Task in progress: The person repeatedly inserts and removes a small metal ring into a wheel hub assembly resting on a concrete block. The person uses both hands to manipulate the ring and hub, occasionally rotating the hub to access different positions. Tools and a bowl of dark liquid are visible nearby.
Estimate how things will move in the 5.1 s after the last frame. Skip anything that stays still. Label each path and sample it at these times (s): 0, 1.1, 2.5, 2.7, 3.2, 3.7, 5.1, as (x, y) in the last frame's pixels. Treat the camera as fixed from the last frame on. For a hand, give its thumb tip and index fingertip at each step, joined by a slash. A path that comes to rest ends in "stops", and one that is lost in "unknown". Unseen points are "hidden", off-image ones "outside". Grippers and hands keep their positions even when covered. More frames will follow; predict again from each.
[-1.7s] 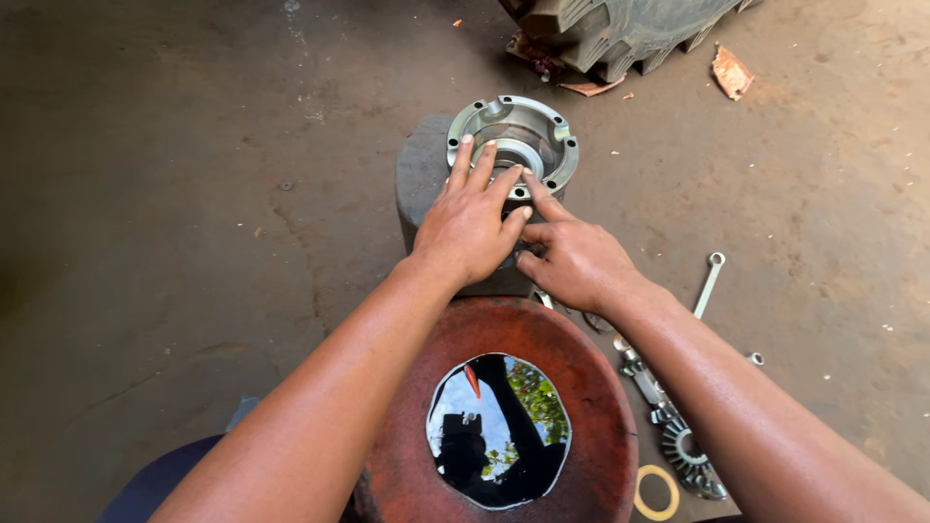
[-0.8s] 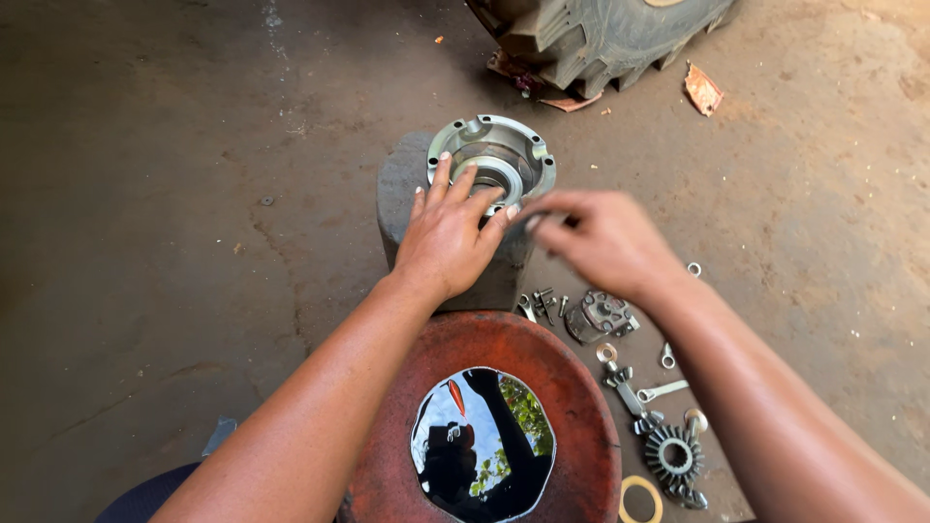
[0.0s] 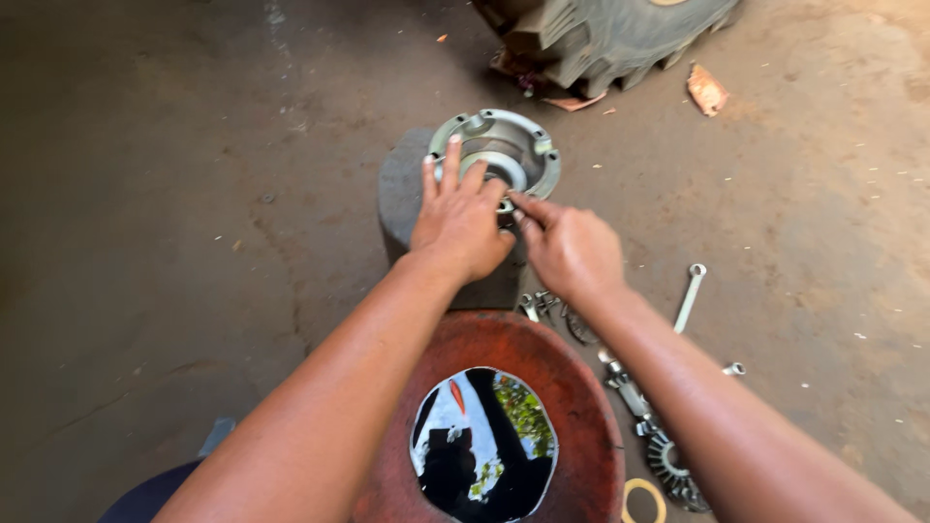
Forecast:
left hand: (509, 241)/(499, 186) (509, 243)/(507, 156) (518, 234)/(515, 158) (514, 233)/(511, 158) (510, 238)/(512, 166) stops
right hand: (517, 225)/(510, 203) (512, 249)/(512, 183) (526, 249)/(519, 189) (523, 247)/(512, 184) (537, 231)/(518, 202) (530, 225)/(515, 196) (528, 229)/(514, 201)

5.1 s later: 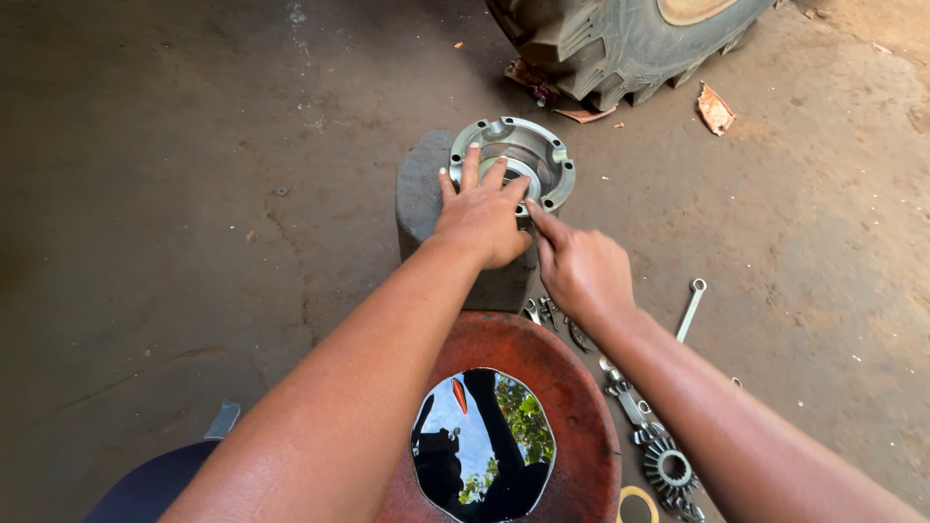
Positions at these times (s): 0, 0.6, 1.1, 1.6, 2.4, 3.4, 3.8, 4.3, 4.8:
right hand: (543, 233)/(530, 204) (540, 235)/(528, 210) (538, 266)/(530, 198) (530, 279)/(526, 194) (534, 287)/(535, 197) (548, 281)/(528, 199) (539, 273)/(526, 196) (537, 273)/(530, 194) (528, 271)/(523, 197)

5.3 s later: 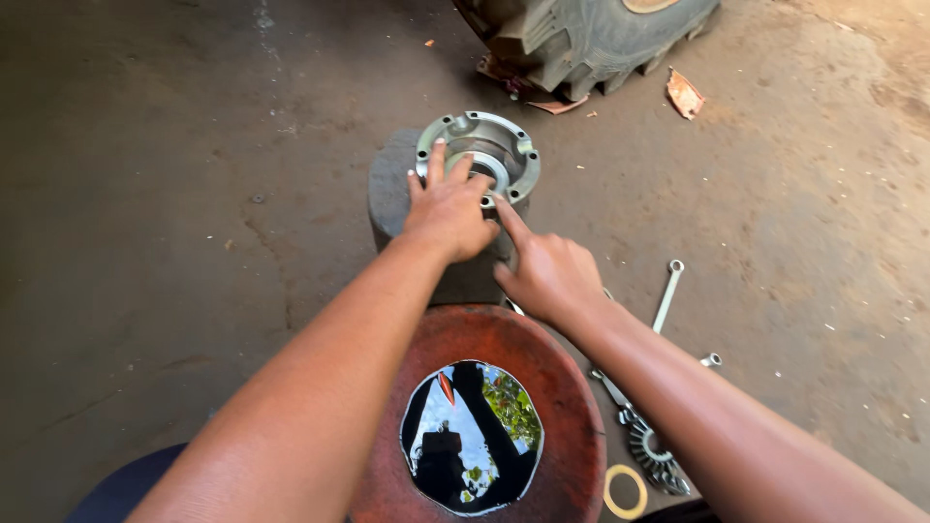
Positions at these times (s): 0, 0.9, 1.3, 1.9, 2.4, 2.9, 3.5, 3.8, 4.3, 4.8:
small dark abrasive piece: hidden hidden hidden hidden hidden hidden (505, 174) (518, 168) (481, 177) (497, 177)
left hand: (493, 231)/(490, 181) (498, 233)/(491, 171) (494, 238)/(490, 167) (495, 235)/(491, 164) (495, 237)/(491, 162) (498, 239)/(489, 182) (501, 240)/(493, 157) (524, 213)/(489, 181) (455, 212)/(455, 178) (485, 215)/(448, 189)
right hand: (501, 270)/(499, 189) (500, 273)/(501, 187) (502, 269)/(499, 187) (504, 280)/(498, 190) (498, 264)/(494, 179) (505, 249)/(497, 183) (529, 173)/(516, 166) (535, 167)/(524, 159) (485, 191)/(482, 178) (506, 175)/(499, 165)

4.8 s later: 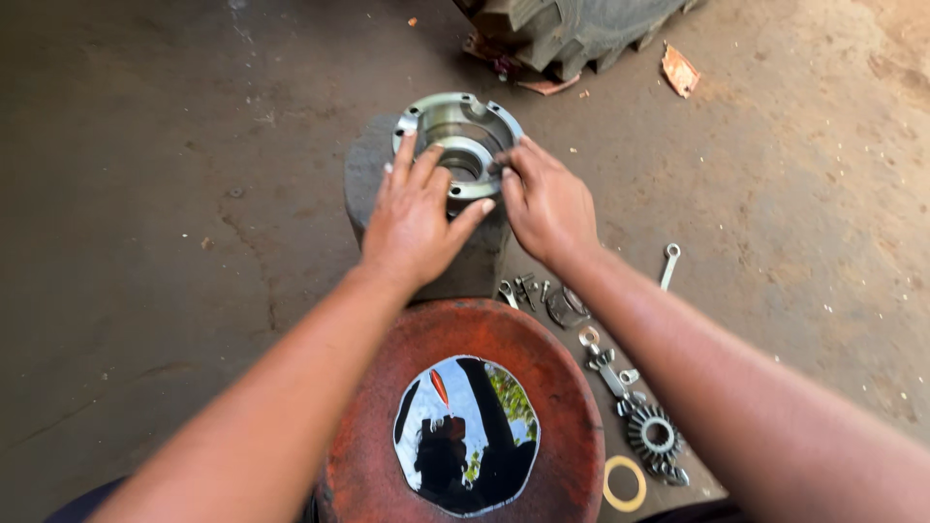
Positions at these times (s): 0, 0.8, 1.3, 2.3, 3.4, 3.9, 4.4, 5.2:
round silver hub housing: (458, 147) (472, 171) (462, 171) (462, 171) (472, 173) (463, 168) (465, 170) (459, 162)
small dark abrasive piece: (498, 164) (525, 209) (524, 181) hidden hidden hidden hidden hidden
left hand: (486, 206)/(446, 179) (470, 231)/(468, 193) (481, 227)/(468, 202) (473, 238)/(471, 203) (475, 236)/(478, 177) (474, 231)/(478, 172) stops
right hand: (508, 163)/(500, 152) (540, 208)/(531, 188) (534, 198)/(525, 172) (491, 265)/(488, 201) (486, 267)/(487, 191) (492, 271)/(489, 193) (486, 275)/(483, 195) (482, 274)/(484, 194)

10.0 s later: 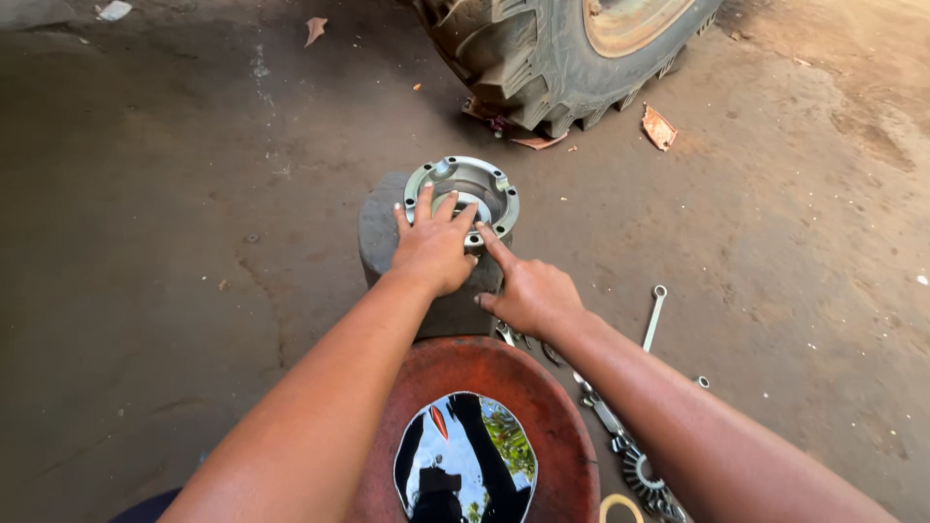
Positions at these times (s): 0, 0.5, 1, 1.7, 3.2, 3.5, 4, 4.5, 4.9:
right hand: (489, 315)/(490, 232) (483, 312)/(486, 226) (484, 305)/(484, 230) (481, 293)/(484, 235) (485, 300)/(479, 232) (488, 307)/(479, 232) (493, 308)/(481, 230) stops

